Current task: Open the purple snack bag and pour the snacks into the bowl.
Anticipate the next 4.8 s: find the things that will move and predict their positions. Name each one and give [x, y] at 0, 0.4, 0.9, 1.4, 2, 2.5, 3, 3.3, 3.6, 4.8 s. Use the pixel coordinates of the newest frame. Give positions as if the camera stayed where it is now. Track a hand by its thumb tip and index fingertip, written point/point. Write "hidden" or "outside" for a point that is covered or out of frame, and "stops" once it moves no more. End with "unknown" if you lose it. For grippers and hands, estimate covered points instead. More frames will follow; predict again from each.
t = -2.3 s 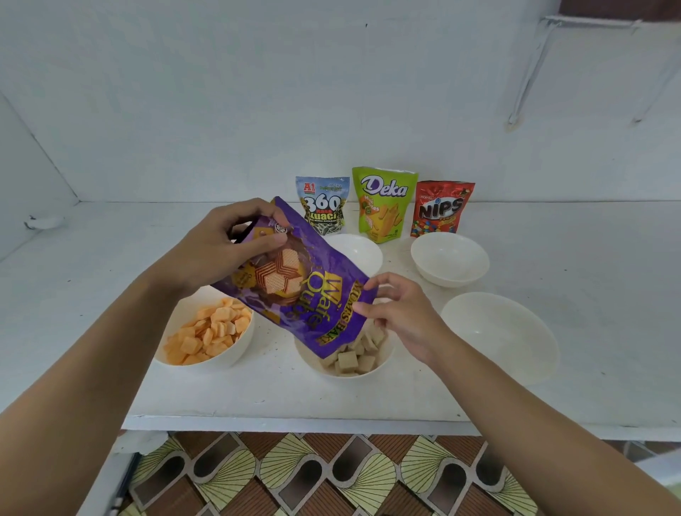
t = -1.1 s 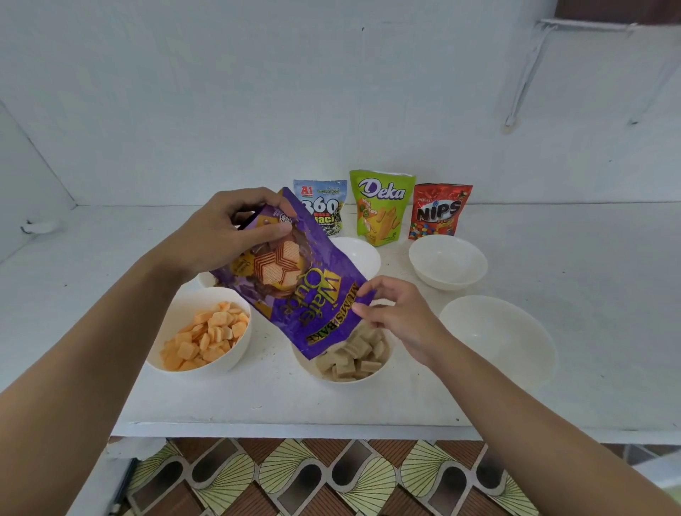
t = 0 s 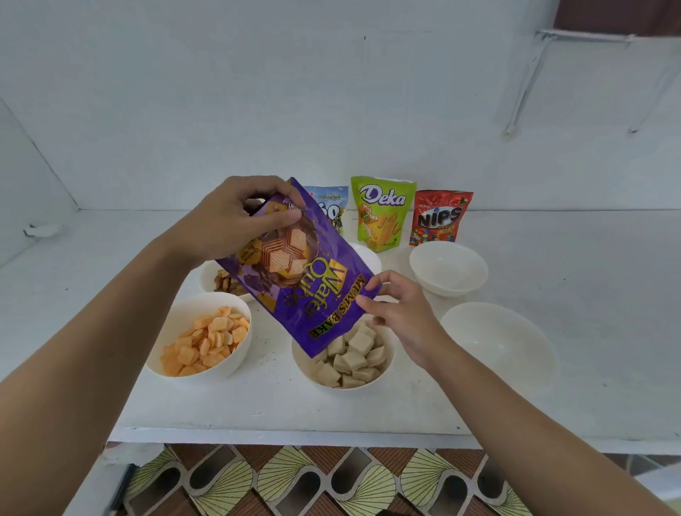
purple Wafer Qube snack bag: [298, 269] [298, 268] [299, 278] [299, 279] [311, 285] [317, 288] [319, 273] [338, 256] [365, 260] outside
left hand: [296, 209]/[301, 207] [297, 214]/[302, 202] [299, 222]/[302, 210] [289, 242]/[295, 212] [317, 248]/[326, 222] [306, 284]/[300, 214] [287, 267]/[257, 247] [285, 250]/[276, 255] [340, 207]/[319, 159] outside
right hand: [356, 292]/[368, 291] [358, 294]/[370, 292] [360, 302]/[371, 296] [361, 303]/[376, 295] [357, 286]/[380, 275] [360, 271]/[384, 253] [372, 276]/[393, 262] [391, 231]/[395, 208] [420, 198]/[422, 164] outside

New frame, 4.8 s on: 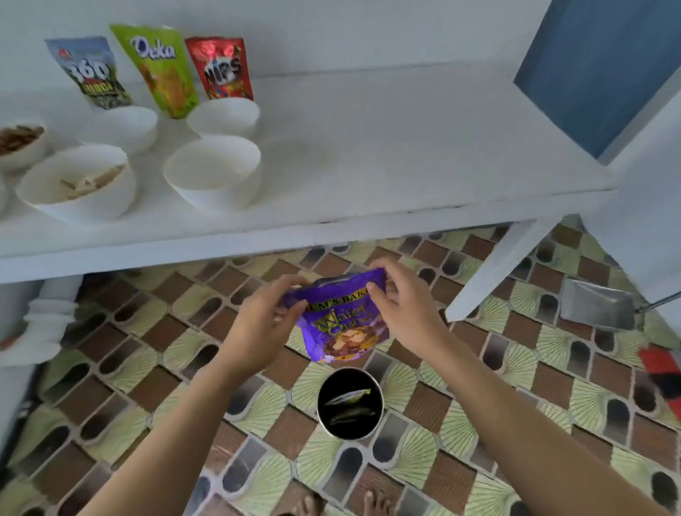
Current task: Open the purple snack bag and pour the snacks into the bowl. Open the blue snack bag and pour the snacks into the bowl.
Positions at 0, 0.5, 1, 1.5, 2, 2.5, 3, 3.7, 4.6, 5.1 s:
purple Wafer Qube snack bag: [342, 316] [345, 370] [344, 385] [345, 400] [345, 409] hidden hidden hidden hidden hidden
blue 360 Kuaci snack bag: [92, 74] [92, 74] [92, 74] [92, 74] [92, 74] [92, 74] [92, 74] [107, 85] [44, 62] outside
left hand: [303, 305]/[311, 287] [322, 359]/[329, 351] [326, 374]/[332, 368] [333, 402]/[337, 393] [314, 339]/[315, 338] [106, 208]/[113, 208] outside [30, 35]/[29, 18] outside outside
right hand: [369, 281]/[366, 272] [364, 349]/[363, 346] [360, 366]/[358, 364] [360, 403]/[356, 391] [345, 344]/[345, 340] [198, 203]/[211, 206] outside [65, 32]/[65, 22] outside outside

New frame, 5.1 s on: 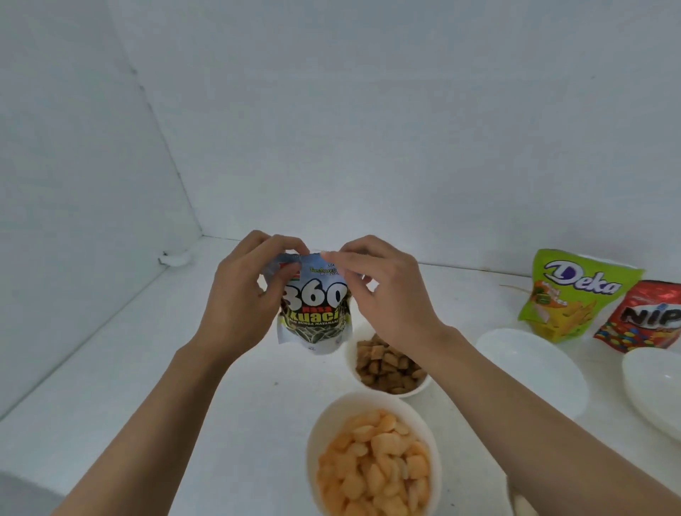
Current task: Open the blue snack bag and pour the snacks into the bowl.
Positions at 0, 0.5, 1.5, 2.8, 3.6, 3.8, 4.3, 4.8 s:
blue 360 Kuaci snack bag: [314, 302] [249, 380] [241, 389] [245, 363] [248, 370] [259, 359] [291, 303] [386, 286]
left hand: [288, 264]/[304, 251] [220, 352]/[232, 344] [222, 344]/[218, 354] [213, 356]/[207, 345] [235, 380]/[234, 347] [252, 407]/[236, 345] [241, 339]/[241, 320] [323, 292]/[333, 275]
right hand: [349, 267]/[327, 253] [269, 347]/[255, 349] [238, 348]/[238, 350] [258, 337]/[262, 346] [232, 359]/[224, 370] [247, 339]/[235, 342] [302, 260]/[291, 257] [422, 253]/[416, 243]

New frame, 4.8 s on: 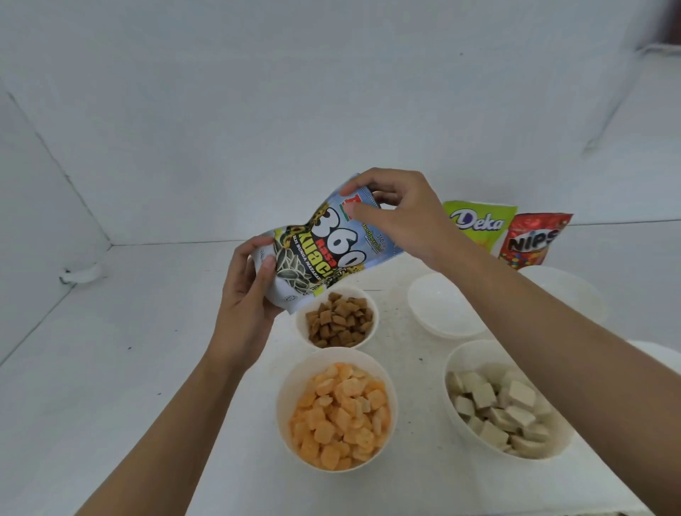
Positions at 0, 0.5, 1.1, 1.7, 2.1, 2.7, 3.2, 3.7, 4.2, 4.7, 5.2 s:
blue 360 Kuaci snack bag: [326, 246] [507, 256] [679, 304] outside outside outside outside outside outside outside outside
left hand: [269, 259]/[276, 242] [457, 264]/[450, 239] [644, 303]/[629, 276] [665, 339]/[654, 314] [672, 330]/[661, 305] outside/[670, 299] outside/[673, 292] outside/[667, 289] outside/[670, 291] outside/[678, 297] outside
right hand: [352, 206]/[346, 197] [548, 223]/[541, 212] outside outside outside outside outside outside outside outside outside

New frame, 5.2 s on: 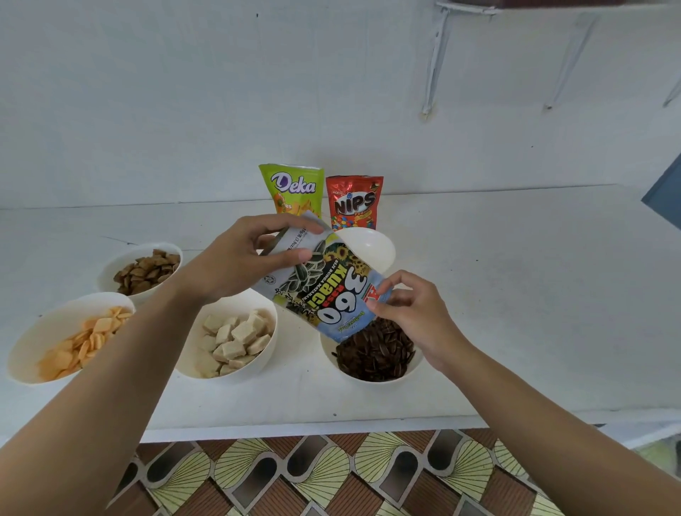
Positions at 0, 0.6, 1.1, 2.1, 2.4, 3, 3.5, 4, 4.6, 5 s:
blue 360 Kuaci snack bag: [320, 279] [325, 274] [335, 276] [362, 290] [371, 279] [377, 290] [372, 295] [331, 293] [330, 373] outside
left hand: [306, 249]/[319, 231] [310, 245]/[323, 224] [326, 245]/[339, 225] [372, 248]/[372, 228] [345, 249]/[350, 233] [357, 257]/[350, 244] [331, 259]/[337, 247] [283, 276]/[276, 267] [308, 312]/[307, 309] [456, 460]/[457, 451]
right hand: [367, 302]/[378, 298] [373, 294]/[383, 294] [374, 298]/[387, 301] [379, 297]/[390, 291] [387, 296]/[396, 290] [399, 292]/[404, 286] [394, 284]/[422, 266] [385, 286]/[393, 275] [384, 301]/[371, 288] [527, 427]/[508, 414]

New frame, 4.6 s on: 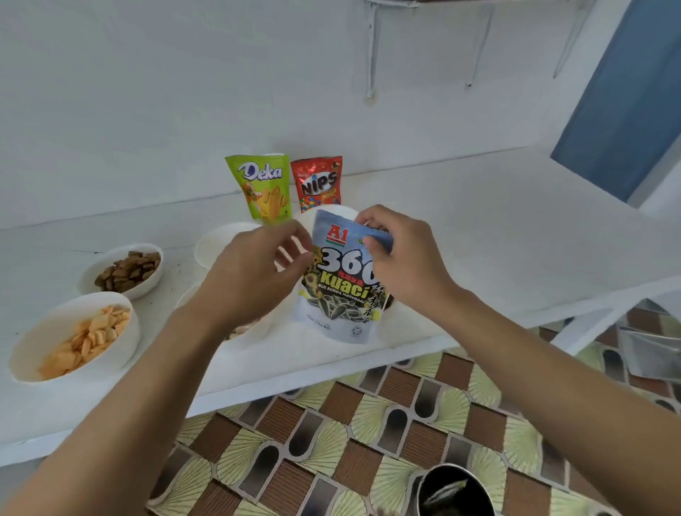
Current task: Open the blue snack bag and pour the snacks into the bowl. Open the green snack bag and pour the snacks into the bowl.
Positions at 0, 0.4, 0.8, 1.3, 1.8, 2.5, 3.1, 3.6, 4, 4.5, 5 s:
blue 360 Kuaci snack bag: [345, 278] [495, 352] [591, 418] [486, 491] [476, 500] outside hidden hidden hidden hidden hidden
green Deka snack bag: [263, 188] [263, 188] [263, 188] [263, 188] [263, 188] [263, 188] [263, 188] [263, 188] [264, 189] [234, 173] [28, 192]
left hand: [312, 253]/[311, 251] [440, 338]/[441, 333] [505, 413]/[509, 408] [457, 489]/[458, 485] [457, 492]/[453, 488] [468, 334]/[457, 341] [255, 227]/[243, 242] [230, 172]/[228, 176] [242, 159]/[241, 152] [191, 148]/[205, 142] outside
right hand: [369, 238]/[358, 228] [485, 311]/[471, 304] [567, 382]/[558, 379] [489, 475]/[480, 474] [480, 490]/[477, 488] [546, 386]/[541, 389] [304, 236]/[323, 244] [265, 167]/[268, 170] [262, 156]/[260, 150] [243, 146]/[229, 136] [24, 148]/[1, 140]

